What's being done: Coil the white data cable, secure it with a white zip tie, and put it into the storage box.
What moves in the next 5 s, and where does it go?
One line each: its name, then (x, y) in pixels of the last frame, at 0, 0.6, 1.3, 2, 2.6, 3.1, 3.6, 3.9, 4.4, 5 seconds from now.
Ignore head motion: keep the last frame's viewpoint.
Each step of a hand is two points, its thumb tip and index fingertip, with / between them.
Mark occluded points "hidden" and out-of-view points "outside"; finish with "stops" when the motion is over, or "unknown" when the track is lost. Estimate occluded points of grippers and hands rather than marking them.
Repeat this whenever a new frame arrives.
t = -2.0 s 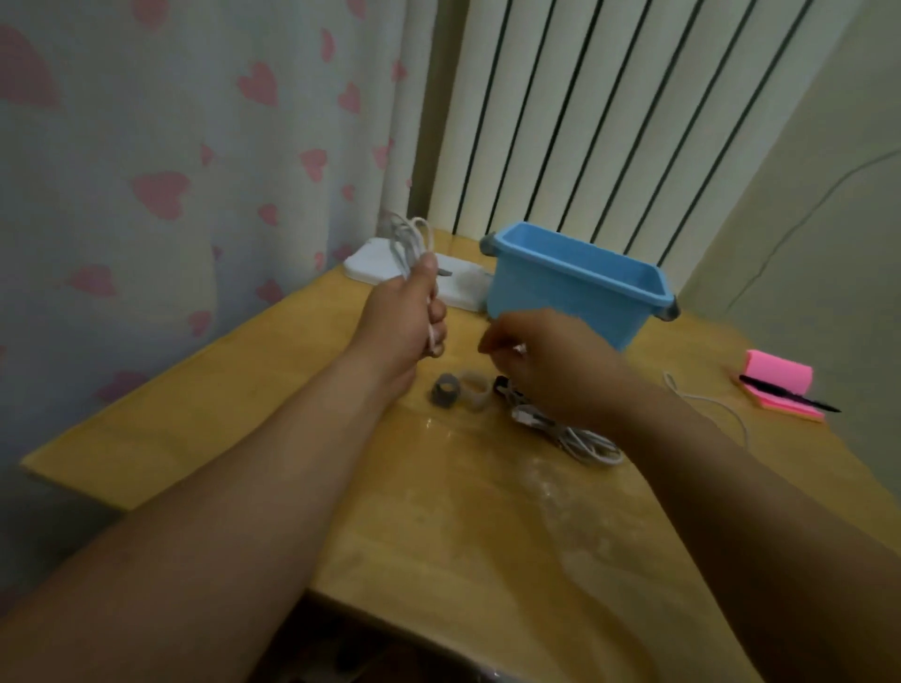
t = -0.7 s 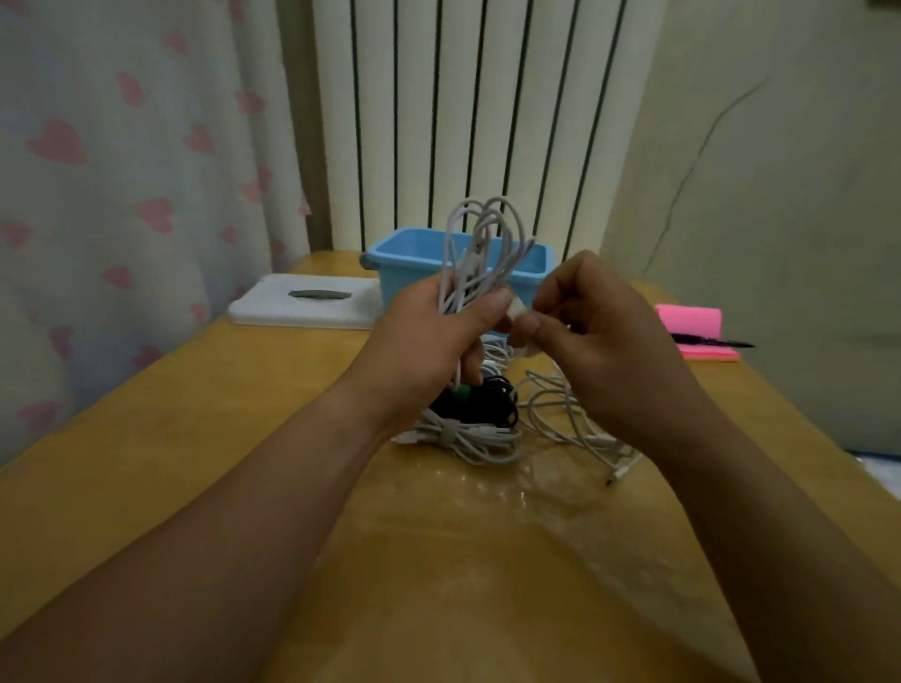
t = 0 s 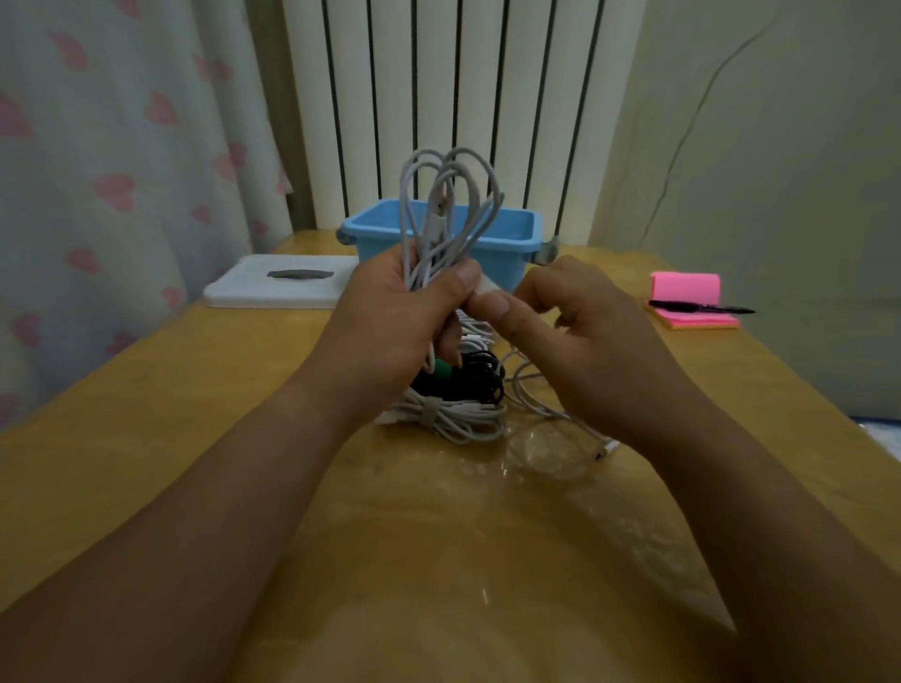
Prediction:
white data cable: (438, 253) (429, 256) (394, 249) (480, 275) (469, 270) (471, 270) (475, 277) (499, 272) (473, 263) (472, 267)
white strap tie: (487, 286) (484, 292) (508, 257) (453, 283) (467, 276) (468, 279) (473, 282) (474, 278) (475, 271) (482, 263)
left hand: (465, 267)/(469, 286) (454, 265)/(457, 301) (424, 256)/(437, 285) (507, 330)/(511, 335) (444, 260)/(484, 269) (447, 246)/(488, 268) (455, 239)/(492, 278) (515, 330)/(510, 275) (467, 269)/(478, 300) (463, 244)/(522, 271)
right hand: (491, 295)/(505, 323) (500, 305)/(497, 332) (530, 277)/(513, 293) (482, 289)/(488, 319) (487, 282)/(491, 298) (483, 283)/(494, 268) (490, 287)/(484, 286) (514, 281)/(504, 291) (503, 283)/(488, 301) (502, 271)/(508, 293)

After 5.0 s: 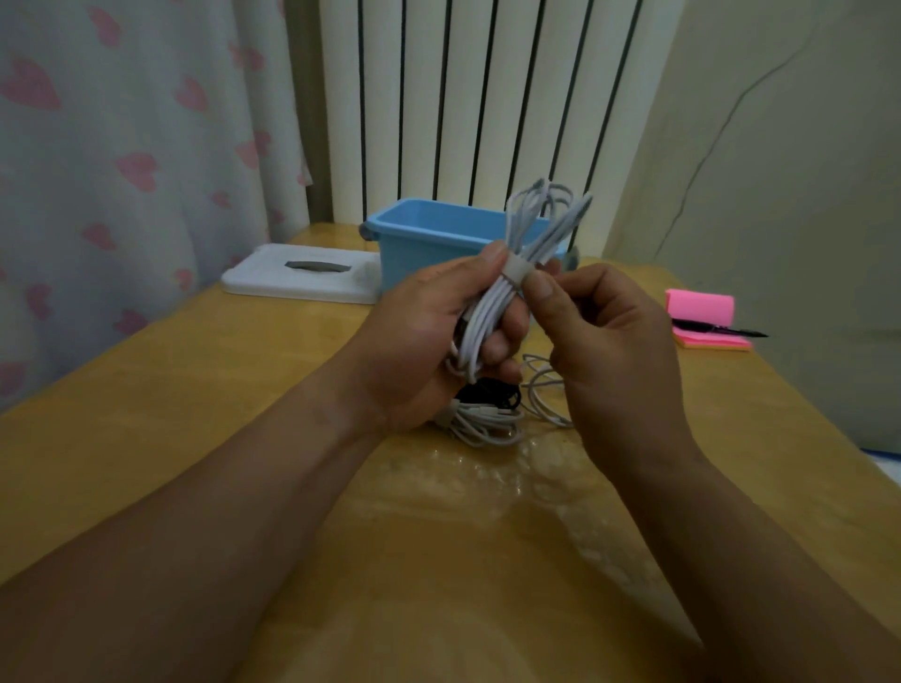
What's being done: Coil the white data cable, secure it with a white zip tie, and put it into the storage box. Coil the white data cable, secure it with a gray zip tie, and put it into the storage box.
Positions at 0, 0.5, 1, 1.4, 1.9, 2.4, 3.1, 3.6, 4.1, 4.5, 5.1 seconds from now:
white data cable: (515, 273) (527, 280) (527, 265) (527, 274) (528, 350) (477, 331) (489, 325) stops
white data cable: (546, 391) (546, 391) (546, 391) (546, 391) (546, 391) (546, 391) (605, 395) (625, 397) (697, 450) (674, 474) hidden
white strap tie: (517, 269) (527, 281) (526, 262) (529, 270) (537, 310) (465, 318) (474, 336) stops
left hand: (500, 249)/(554, 280) (515, 264)/(531, 289) (512, 269)/(525, 283) (510, 287)/(537, 328) (578, 345)/(544, 329) (470, 317)/(478, 321) (473, 310)/(473, 264) (553, 383)/(557, 370) (578, 486)/(582, 425) (493, 413)/(479, 440) outside
right hand: (536, 279)/(539, 300) (543, 290)/(517, 284) (557, 278)/(540, 291) (553, 269)/(514, 266) (556, 259)/(534, 320) (633, 250)/(603, 319) (640, 424)/(641, 435) (632, 450)/(635, 441) (630, 478)/(641, 496) (607, 432)/(617, 465) outside/(741, 3)

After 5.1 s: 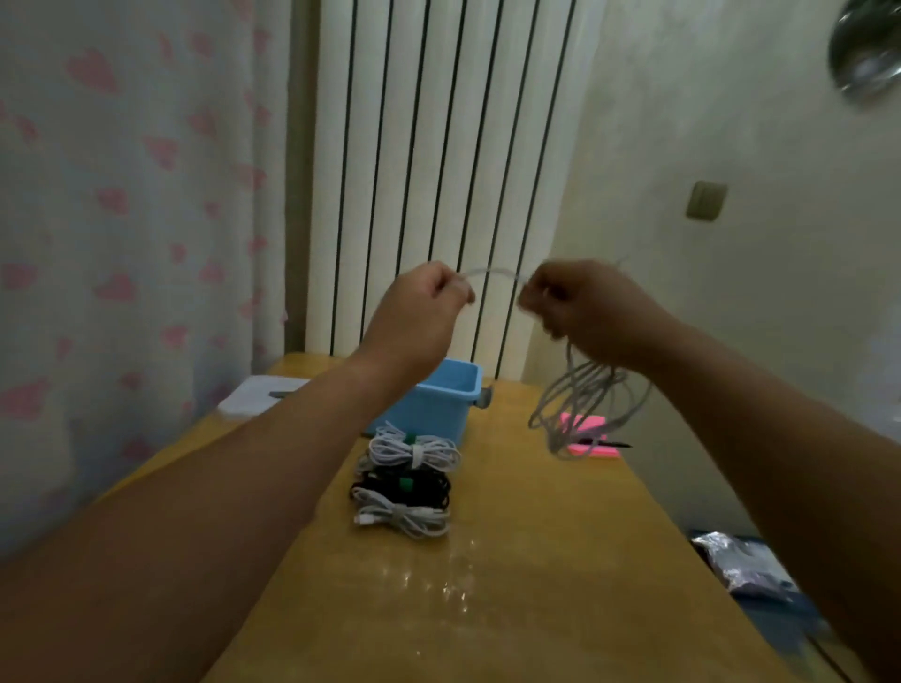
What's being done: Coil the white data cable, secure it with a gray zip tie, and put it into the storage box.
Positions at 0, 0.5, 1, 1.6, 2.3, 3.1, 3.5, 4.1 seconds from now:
white data cable: (580, 380) (573, 393) (591, 419) (495, 459) (519, 467) (539, 488) (540, 476) (453, 439)
left hand: (461, 282)/(471, 301) (438, 287)/(451, 301) (474, 304)/(492, 313) (513, 379)/(517, 397) (538, 384)/(537, 393) (555, 440)/(554, 467) (460, 377)/(458, 411) (444, 382)/(462, 411)
right hand: (524, 304)/(528, 314) (581, 330)/(586, 340) (603, 250)/(607, 274) (484, 490)/(500, 521) (500, 514)/(521, 553) (536, 428)/(537, 439) (552, 442)/(545, 476) (490, 487)/(504, 512)

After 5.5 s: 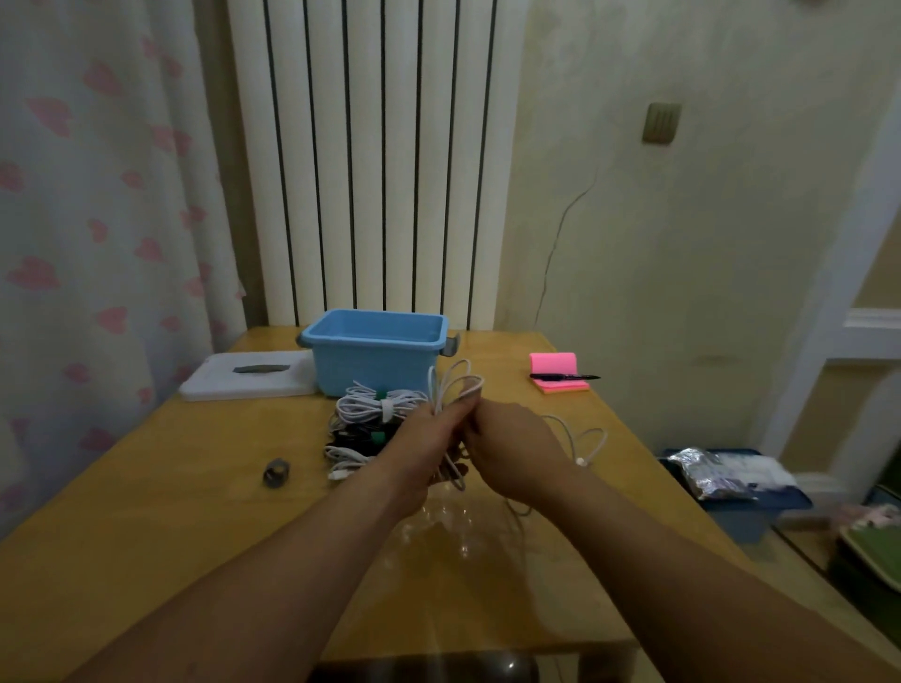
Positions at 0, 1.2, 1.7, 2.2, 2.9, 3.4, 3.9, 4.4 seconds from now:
white data cable: (453, 420) (456, 440) (438, 420) (370, 384) (433, 415) (433, 426) (360, 388) (437, 432)
left hand: (477, 384)/(479, 414) (482, 424)/(468, 465) (458, 378)/(478, 401) (364, 332)/(381, 356) (462, 408)/(456, 433) (459, 379)/(470, 399) (368, 344)/(372, 358) (471, 435)/(468, 444)
right hand: (460, 416)/(465, 433) (474, 417)/(479, 425) (451, 403)/(433, 415) (469, 450)/(471, 464) (483, 413)/(491, 422) (451, 395)/(448, 409) (458, 460)/(456, 471) (453, 409)/(464, 428)

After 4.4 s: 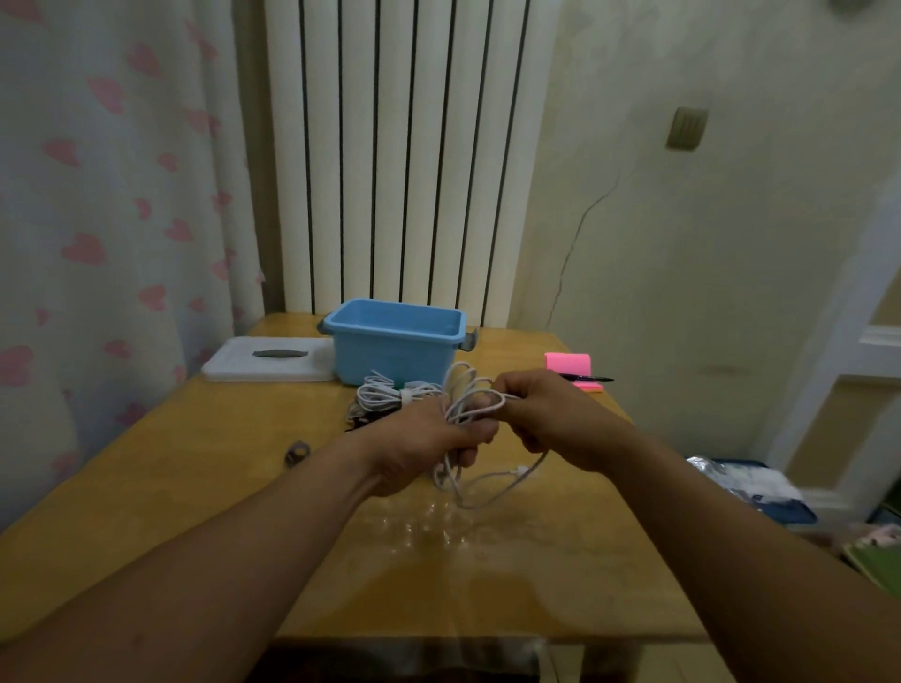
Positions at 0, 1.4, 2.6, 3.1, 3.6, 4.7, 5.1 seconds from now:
white data cable: (460, 423) (437, 434) (244, 403) (310, 385) (385, 366) (411, 367) (412, 371)
gray strap tie: (297, 453) (297, 453) (278, 457) (344, 417) (412, 377) (382, 369) (404, 370)
left hand: (494, 427)/(490, 436) (462, 454)/(464, 444) (264, 394)/(260, 418) (327, 377)/(335, 384) (410, 376)/(404, 385) (419, 401)/(427, 411) (407, 358)/(435, 370)
right hand: (478, 400)/(488, 420) (445, 451)/(436, 433) (292, 447)/(287, 425) (333, 379)/(344, 387) (425, 360)/(416, 390) (405, 372)/(404, 386) (416, 369)/(422, 380)

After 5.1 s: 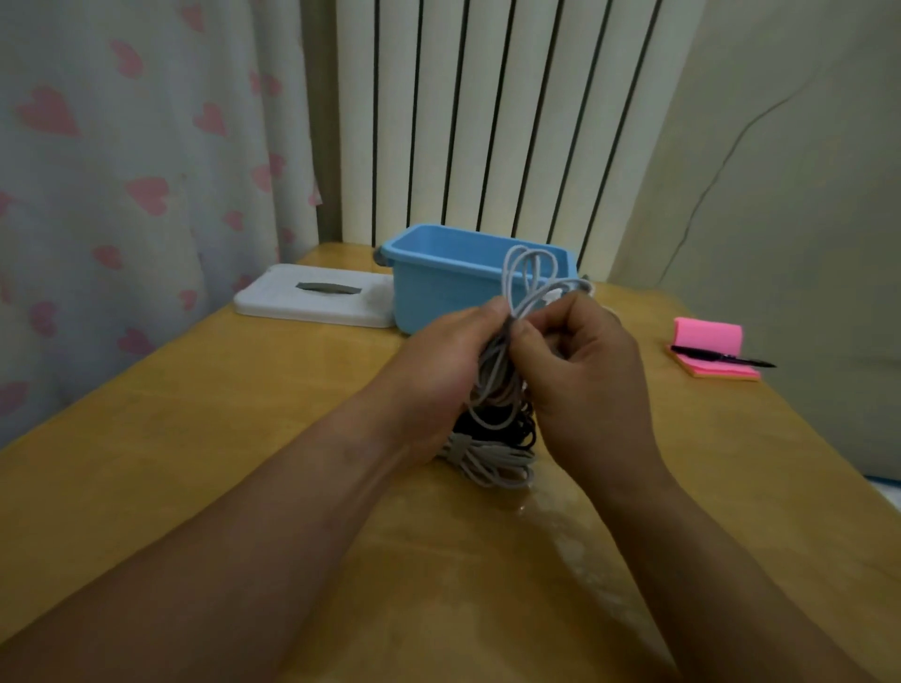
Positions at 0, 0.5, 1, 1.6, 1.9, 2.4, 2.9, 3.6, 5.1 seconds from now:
white data cable: (516, 374) (516, 374) (516, 374) (516, 374) (516, 374) (516, 374) (516, 374) hidden (478, 357)
white data cable: (510, 327) (499, 306) (510, 313) (524, 319) (538, 325) (526, 310) (519, 314) (538, 329) (478, 460)
gray strap tie: (507, 324) (499, 308) (508, 316) (518, 328) (520, 326) (522, 322) (528, 321) (546, 330) (455, 456)
left hand: (503, 304)/(545, 328) (472, 284)/(494, 294) (486, 281)/(525, 317) (511, 299)/(515, 323) (547, 362)/(524, 326) (513, 319)/(517, 342) (504, 295)/(528, 332) (533, 325)/(577, 409) (467, 474)/(481, 322)
right hand: (518, 324)/(526, 342) (519, 319)/(520, 330) (525, 325)/(491, 329) (531, 326)/(519, 319) (541, 325)/(529, 342) (539, 335)/(523, 353) (539, 331)/(527, 340) (551, 333)/(502, 329) (491, 329)/(491, 353)

